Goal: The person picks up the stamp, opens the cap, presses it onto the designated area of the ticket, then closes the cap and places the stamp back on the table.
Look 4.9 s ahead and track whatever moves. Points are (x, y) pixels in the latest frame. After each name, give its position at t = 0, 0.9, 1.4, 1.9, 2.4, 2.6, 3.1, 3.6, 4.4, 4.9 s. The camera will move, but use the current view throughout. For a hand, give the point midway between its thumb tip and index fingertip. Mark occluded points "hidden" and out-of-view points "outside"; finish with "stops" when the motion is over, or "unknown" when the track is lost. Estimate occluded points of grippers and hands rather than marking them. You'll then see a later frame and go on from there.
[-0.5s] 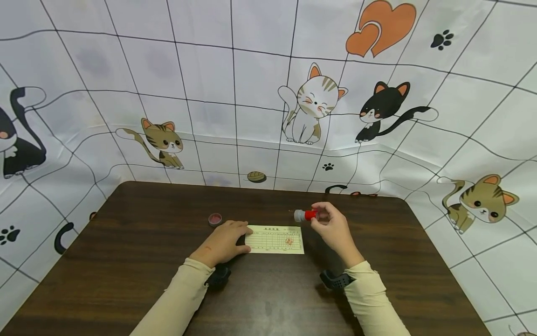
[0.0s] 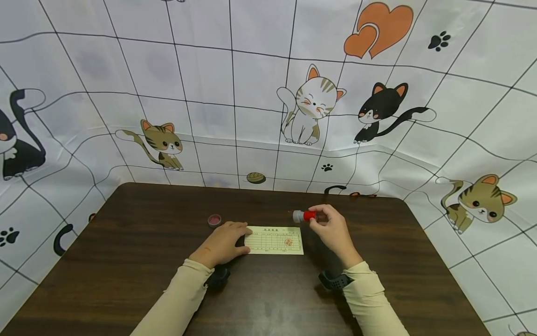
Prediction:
red and gray stamp: (305, 216) (305, 215) (305, 215) (304, 217) (300, 217) (300, 217) (299, 215) (297, 216) (291, 218) (285, 219)
round gray stamp cap: (215, 220) (215, 220) (215, 220) (218, 222) (227, 219) (229, 217) (234, 212) (236, 213) (244, 218) (249, 222)
left hand: (248, 240) (216, 211) (213, 218) (218, 222) (228, 219) (230, 217) (234, 213) (237, 212) (246, 217) (250, 223)
right hand: (307, 215) (307, 214) (307, 215) (306, 215) (303, 216) (303, 216) (302, 214) (299, 215) (293, 218) (287, 220)

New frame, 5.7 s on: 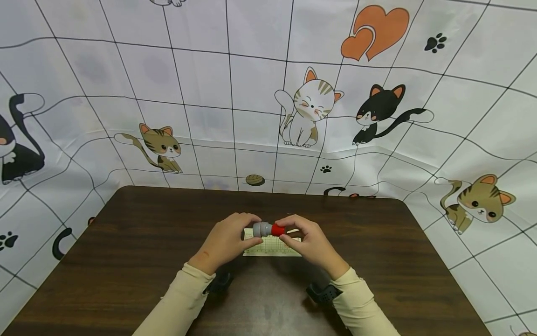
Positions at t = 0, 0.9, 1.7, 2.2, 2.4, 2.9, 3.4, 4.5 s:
red and gray stamp: (273, 230) (275, 234) (276, 231) (288, 225) (297, 220) (315, 217) stops
round gray stamp cap: (258, 230) (262, 234) (263, 231) (277, 224) (287, 219) (304, 218) (312, 222) (311, 224)
left hand: (259, 232) (264, 235) (263, 233) (254, 234) (251, 238) (251, 245) stops
right hand: (275, 232) (274, 235) (274, 233) (288, 226) (296, 222) (314, 217) (316, 214) (311, 212)

